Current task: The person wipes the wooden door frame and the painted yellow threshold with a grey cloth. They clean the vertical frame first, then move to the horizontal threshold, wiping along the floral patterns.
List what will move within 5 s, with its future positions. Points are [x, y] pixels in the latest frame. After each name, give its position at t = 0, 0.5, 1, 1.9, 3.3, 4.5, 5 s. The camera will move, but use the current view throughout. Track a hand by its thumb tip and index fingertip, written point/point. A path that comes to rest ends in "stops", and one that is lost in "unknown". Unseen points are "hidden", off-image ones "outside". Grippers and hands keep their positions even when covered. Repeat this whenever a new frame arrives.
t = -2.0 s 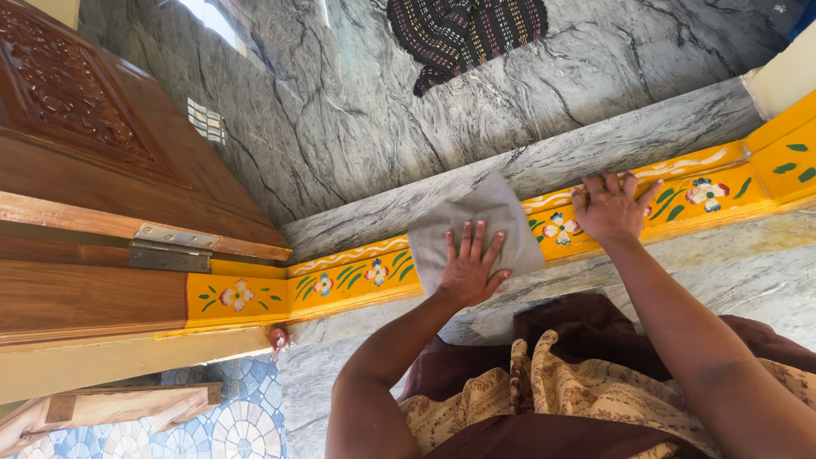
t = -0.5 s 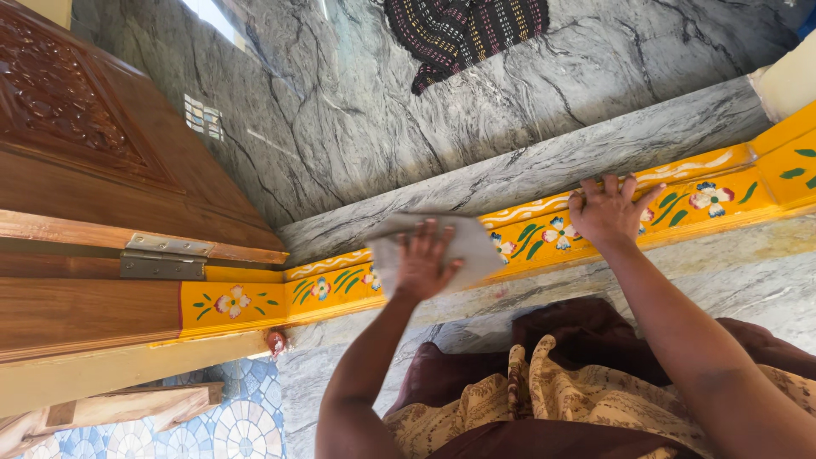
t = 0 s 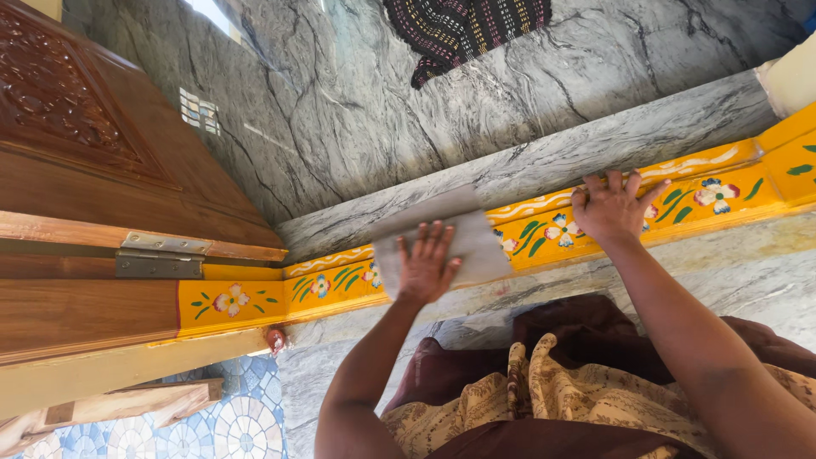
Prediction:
grey cloth: [441, 245] [322, 273] [456, 237] [323, 273] [336, 271] [423, 244] [333, 263]
left hand: [458, 261]/[447, 227] [330, 264]/[312, 253] [480, 262]/[465, 224] [338, 273]/[317, 256] [341, 266]/[326, 249] [437, 251]/[426, 221] [347, 260]/[328, 245]

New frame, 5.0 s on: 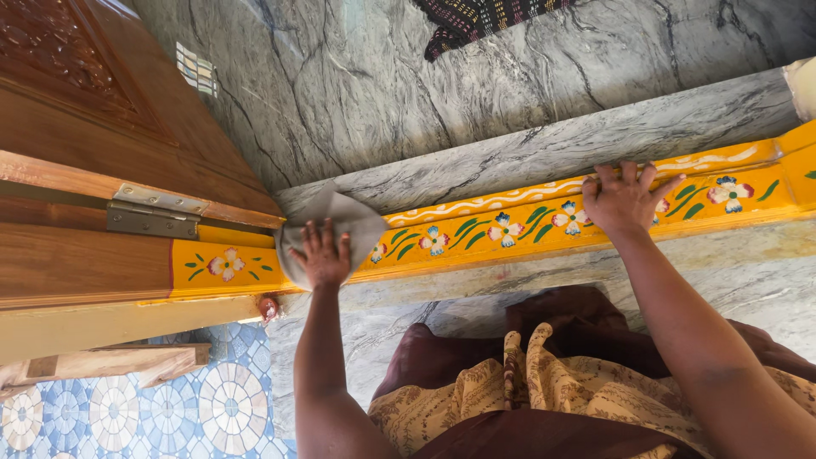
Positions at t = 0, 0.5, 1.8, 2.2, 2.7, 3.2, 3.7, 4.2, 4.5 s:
grey cloth: [331, 237] [498, 219] [498, 221] [523, 155] [536, 204] [618, 207] [707, 189] [549, 215] [665, 188]
left hand: [347, 235]/[327, 218] [529, 252]/[523, 207] [450, 196]/[440, 192] [464, 179]/[467, 163] [482, 253]/[478, 233] [452, 209]/[451, 201] stops
right hand: [594, 183]/[602, 174] [594, 185]/[604, 174] [534, 227]/[528, 201] [597, 160]/[581, 156] [538, 209]/[539, 178] [554, 203]/[567, 175] [639, 167]/[672, 142] [498, 212]/[506, 200] [600, 181]/[623, 162]

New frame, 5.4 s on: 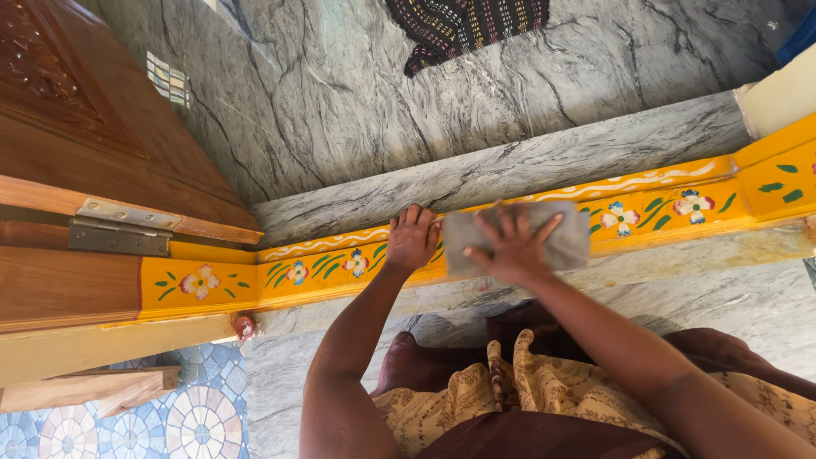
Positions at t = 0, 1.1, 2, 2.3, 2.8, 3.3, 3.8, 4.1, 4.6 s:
grey cloth: [516, 238] [602, 217] [635, 218] [661, 210] [570, 232] [688, 214] [580, 233] [539, 242] [471, 258]
left hand: [437, 226]/[434, 216] [438, 224]/[435, 214] [437, 225]/[434, 214] [438, 225]/[435, 215] [438, 224]/[435, 215] [437, 222]/[435, 217] [533, 260]/[533, 228] [556, 288]/[547, 237] [476, 287]/[470, 246]
right hand: [469, 251]/[481, 212] [551, 215]/[575, 193] [614, 258]/[608, 182] [641, 256]/[639, 179] [546, 271]/[532, 216] [663, 247]/[678, 178] [538, 274]/[533, 214] [511, 261]/[514, 212] [555, 201]/[570, 174]

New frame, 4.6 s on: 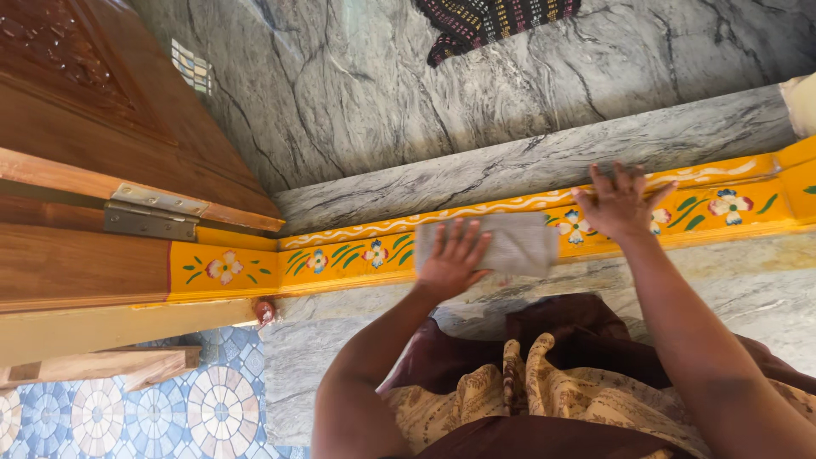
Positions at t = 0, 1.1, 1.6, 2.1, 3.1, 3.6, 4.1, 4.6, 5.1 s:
grey cloth: [487, 245] [521, 239] [358, 256] [344, 253] [352, 237] [342, 232] [495, 214] [322, 234] [406, 221]
left hand: [489, 274]/[486, 233] [534, 266]/[540, 225] [378, 282]/[359, 239] [372, 283]/[344, 236] [371, 249]/[353, 218] [369, 229]/[346, 207] [524, 244]/[516, 200] [346, 236]/[324, 213] [433, 235]/[415, 199]
right hand: [577, 193]/[595, 166] [554, 198]/[565, 180] [554, 198]/[565, 184] [553, 196]/[564, 182] stops

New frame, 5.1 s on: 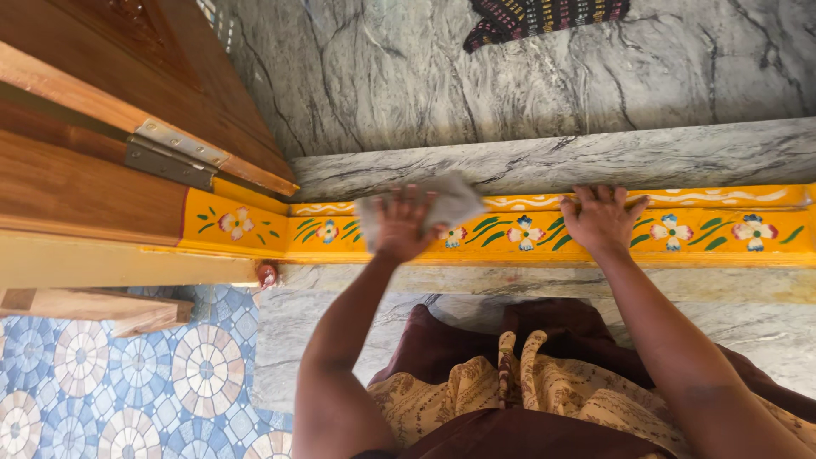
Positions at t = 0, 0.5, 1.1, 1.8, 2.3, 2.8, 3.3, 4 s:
grey cloth: [418, 212] [405, 218] [401, 222] [352, 265] [340, 253] [465, 231] [329, 220] [433, 225]
left hand: [443, 229]/[430, 191] [426, 237]/[415, 202] [431, 232]/[409, 200] [361, 286]/[367, 262] [382, 262]/[357, 225] [498, 259]/[492, 212] [349, 211]/[332, 191] [457, 213]/[440, 186]
right hand: [566, 201]/[578, 189] [565, 198]/[575, 185] [563, 193]/[574, 178] [566, 193]/[574, 178] [564, 192]/[575, 179] [565, 190]/[575, 175] [565, 195]/[575, 181] [555, 198]/[566, 177]

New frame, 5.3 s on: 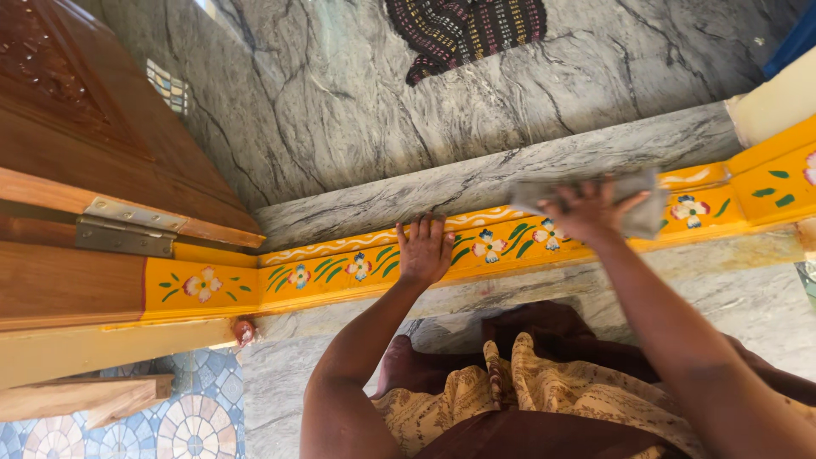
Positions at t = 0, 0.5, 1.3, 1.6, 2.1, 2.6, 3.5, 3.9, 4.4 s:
grey cloth: [590, 204] [505, 247] [641, 199] [502, 242] [587, 233] [579, 227] [653, 199] [554, 209] [525, 210]
left hand: [450, 237]/[441, 215] [444, 230]/[434, 209] [446, 227]/[439, 214] [442, 224]/[437, 211] [440, 221]/[436, 209] [445, 226]/[441, 212] stops
right hand: [544, 205]/[561, 188] [466, 282]/[472, 242] [585, 205]/[615, 180] [477, 258]/[474, 231] [588, 269]/[571, 208] [559, 265]/[561, 205] [655, 208]/[656, 174] [540, 217]/[542, 187] [512, 210]/[530, 201]

